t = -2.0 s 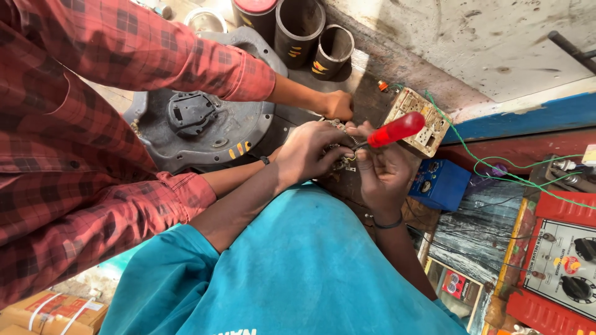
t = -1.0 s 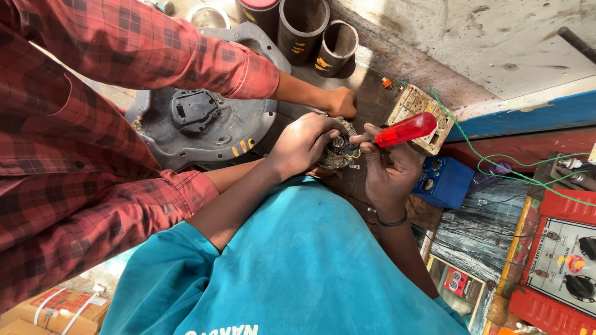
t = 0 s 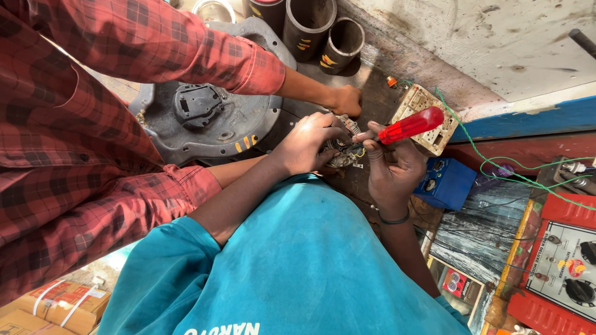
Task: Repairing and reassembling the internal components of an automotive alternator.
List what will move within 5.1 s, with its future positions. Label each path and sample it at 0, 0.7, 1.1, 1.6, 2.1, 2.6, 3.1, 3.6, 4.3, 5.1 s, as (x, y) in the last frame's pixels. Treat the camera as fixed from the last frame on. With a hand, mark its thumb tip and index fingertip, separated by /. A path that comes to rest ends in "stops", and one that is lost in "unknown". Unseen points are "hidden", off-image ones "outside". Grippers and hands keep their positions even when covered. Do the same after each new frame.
red-handled screwdriver: (389, 135) (402, 136) (410, 139) (429, 144) (398, 126) (403, 126) (407, 124) (386, 121) (393, 97) (407, 95)
alternator: (340, 144) (340, 143) (341, 142) (335, 140) (334, 144) (337, 141) (338, 144) (339, 147) (345, 143) (367, 136)
left hand: (334, 156)/(347, 140) (338, 162)/(345, 146) (339, 158)/(344, 147) (269, 110)/(261, 106) (324, 134)/(327, 123) (330, 147)/(332, 129) (333, 150)/(335, 134) (349, 136)/(357, 120) (343, 129)/(353, 126) (350, 130)/(360, 126)
right hand: (365, 140)/(373, 124) (373, 141)/(383, 125) (379, 140)/(390, 125) (397, 134)/(404, 132) (371, 123)/(379, 119) (377, 123)/(386, 116) (381, 122)/(387, 118) (364, 126)/(367, 119) (459, 79)/(411, 95) (442, 104)/(404, 71)

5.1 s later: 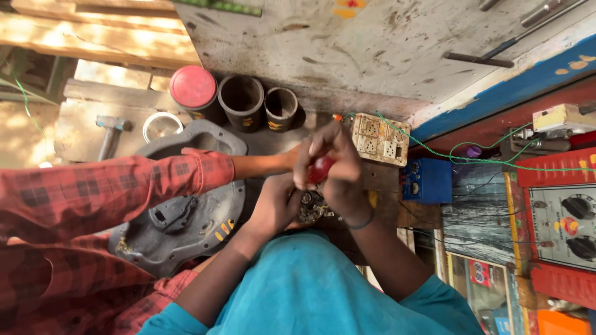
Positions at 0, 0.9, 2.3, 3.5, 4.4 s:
red-handled screwdriver: (317, 173) (305, 173) (314, 184) (324, 159) (328, 164)
alternator: (312, 201) (305, 203) (303, 210) (297, 201) (298, 201)
left hand: (304, 191)/(310, 184) (299, 187)/(300, 176) (309, 194)/(298, 184) (284, 198)/(287, 186) (290, 189)/(287, 186)
right hand: (342, 175)/(309, 152) (297, 177)/(300, 171) (297, 195)/(300, 172) (310, 173)/(313, 158) (315, 173)/(319, 160)

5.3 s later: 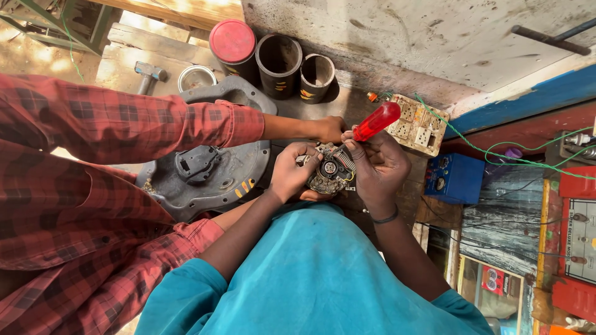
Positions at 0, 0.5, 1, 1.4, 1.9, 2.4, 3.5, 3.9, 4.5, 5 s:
red-handled screwdriver: (363, 132) (363, 133) (362, 134) (358, 134) (355, 138) (356, 140) (363, 142) (360, 142) (357, 138) (350, 135)
left hand: (320, 159)/(317, 158) (321, 162)/(319, 159) (318, 160)/(316, 156) (336, 161)/(339, 151) (338, 162)/(341, 148) (326, 158)/(325, 151) (312, 151)/(315, 161) (318, 142)/(308, 132) stops
right hand: (350, 141)/(355, 133) (351, 143)/(355, 131) (352, 144)/(352, 132) (350, 145)/(352, 134) (342, 151)/(344, 135) (341, 150)/(343, 137) (342, 149)/(344, 138) (337, 150)/(341, 130) (341, 146)/(345, 137) (334, 146)/(338, 134)

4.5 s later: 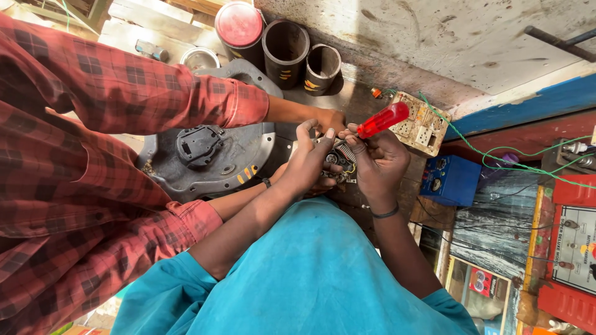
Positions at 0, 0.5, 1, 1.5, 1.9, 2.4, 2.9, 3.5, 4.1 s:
red-handled screwdriver: (367, 129) (360, 126) (364, 126) (363, 123) (365, 120) (350, 100) (324, 149) (327, 133) (451, 179)
left hand: (332, 133)/(314, 122) (329, 131)/(315, 123) (331, 134)/(322, 126) (326, 143)/(326, 131) (339, 145)/(337, 134) (316, 136)/(316, 126) (293, 164)/(298, 153) (304, 158)/(307, 164) (327, 144)/(323, 141)
right hand: (351, 137)/(355, 127) (343, 136)/(349, 124) (348, 136)/(349, 123) (353, 134)/(348, 122) (342, 137)/(344, 115) (346, 125)/(343, 120) (329, 148)/(329, 143) (355, 157)/(352, 150) (463, 178)/(442, 160)

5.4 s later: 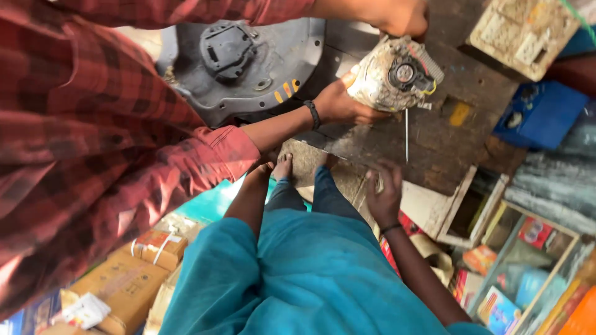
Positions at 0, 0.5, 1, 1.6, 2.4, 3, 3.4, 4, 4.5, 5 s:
wooden tool drawer: hidden hidden (303, 146) (297, 145) (289, 140) (283, 146) (273, 149) (271, 157) stops
left hand: (361, 70)/(387, 88) (386, 69)/(404, 77) (325, 118)/(339, 124) (269, 151)/(276, 157) (273, 156)/(272, 161) (265, 178)/(264, 176) (257, 189)/(257, 184) (257, 192)/(254, 186) (253, 191)/(253, 185) (256, 184)/(257, 181)
right hand: (371, 173)/(373, 165) (347, 203)/(349, 199) (331, 182)/(331, 173) (312, 174)/(316, 172) (316, 178)/(317, 177) (278, 191)/(270, 169) (269, 165)/(253, 152) (266, 160)/(259, 156) (264, 162)/(256, 149) (276, 158)/(272, 148)

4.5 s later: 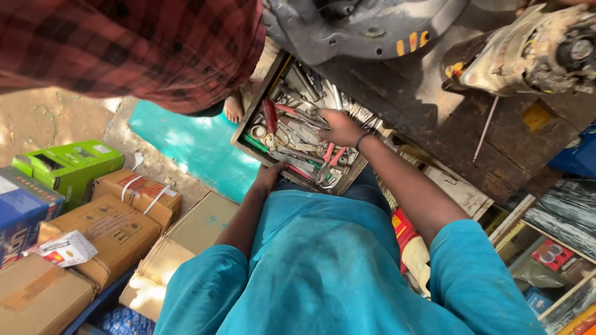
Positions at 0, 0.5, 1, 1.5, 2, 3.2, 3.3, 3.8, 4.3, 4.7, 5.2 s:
alternator: (535, 54) (535, 54) (535, 54) (535, 54) (525, 74) (567, 64) (569, 65) (592, 65) (579, 67) outside outside
wooden tool drawer: (309, 128) (311, 128) (306, 116) (330, 92) (330, 92) (330, 92) (330, 92) (330, 92) (330, 92) (330, 92) hidden
small silver wrench: hidden (336, 118) (333, 119) (368, 135) outside outside outside outside outside outside (513, 151)
left hand: (284, 163)/(283, 156) (290, 156)/(290, 153) (296, 144)/(287, 148) (315, 144)/(301, 140) (575, 128)/outside outside outside outside outside outside outside
right hand: (320, 132)/(314, 115) (332, 132)/(329, 119) (329, 127)/(331, 121) (361, 144)/(360, 140) outside outside outside outside outside outside (551, 149)/(546, 148)

